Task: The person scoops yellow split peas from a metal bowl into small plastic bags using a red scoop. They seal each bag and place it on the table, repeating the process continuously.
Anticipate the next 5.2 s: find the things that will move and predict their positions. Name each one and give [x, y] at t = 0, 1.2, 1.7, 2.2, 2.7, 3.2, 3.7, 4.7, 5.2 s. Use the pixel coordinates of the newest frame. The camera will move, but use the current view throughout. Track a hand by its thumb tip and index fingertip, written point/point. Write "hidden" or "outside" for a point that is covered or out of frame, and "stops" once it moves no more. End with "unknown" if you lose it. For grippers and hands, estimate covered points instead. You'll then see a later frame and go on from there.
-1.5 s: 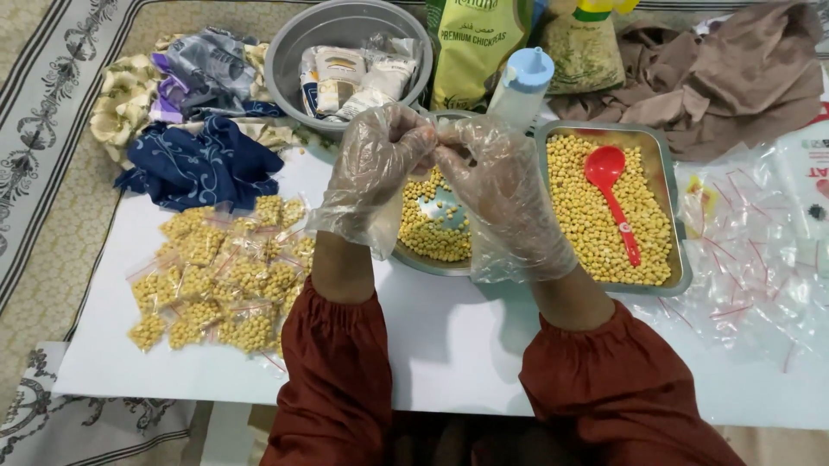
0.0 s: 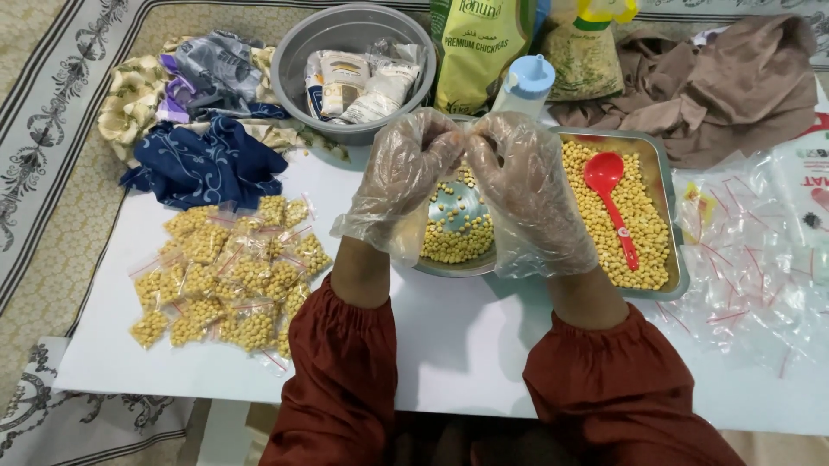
small clear zip bag of yellow peas: [464, 142] [464, 147] [468, 149] [459, 138] [464, 137] [453, 167] [458, 187] stops
left hand: [454, 135]/[461, 144] [459, 142]/[463, 144] [458, 152]/[468, 99] [451, 140]/[460, 137] [453, 142]/[465, 135] [445, 163]/[455, 157] [447, 176]/[451, 176] [455, 182]/[447, 187] [454, 185]/[445, 188]
right hand: [469, 131]/[468, 154] [474, 142]/[465, 136] [482, 145]/[475, 144] [520, 125]/[493, 117] [472, 145]/[465, 125] [452, 161]/[448, 156] [469, 173]/[470, 166] [470, 182]/[471, 181] [465, 182]/[469, 183]

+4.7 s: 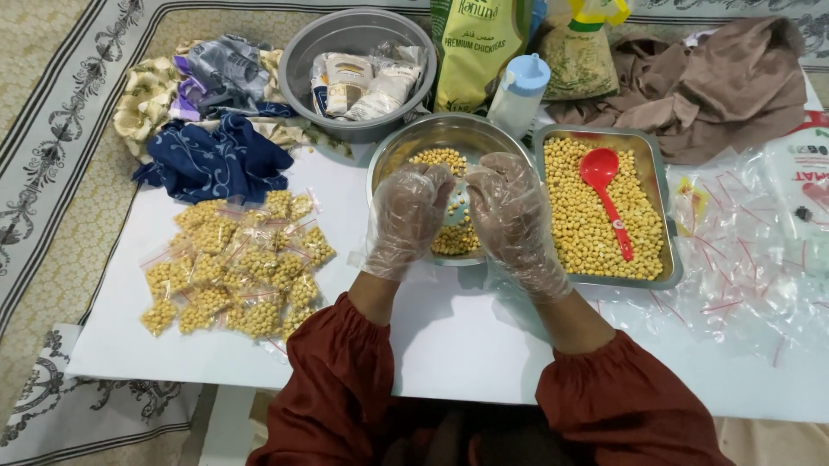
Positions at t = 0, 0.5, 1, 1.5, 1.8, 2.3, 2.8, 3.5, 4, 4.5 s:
left hand: [455, 182]/[447, 186] [454, 185]/[445, 188] [460, 190]/[454, 192] [462, 190]/[457, 191] [461, 184]/[457, 187] [461, 180]/[460, 185] [467, 183]/[466, 187] [468, 190]/[471, 189] [463, 190]/[468, 192] [460, 196]/[459, 204]
right hand: [469, 181]/[470, 180] [465, 181]/[468, 182] [470, 182]/[473, 189] [473, 185]/[474, 194] [477, 180]/[481, 184] [468, 183]/[473, 168] [482, 177]/[473, 156] [477, 182]/[473, 150] [474, 180]/[475, 146] [474, 190]/[475, 153]

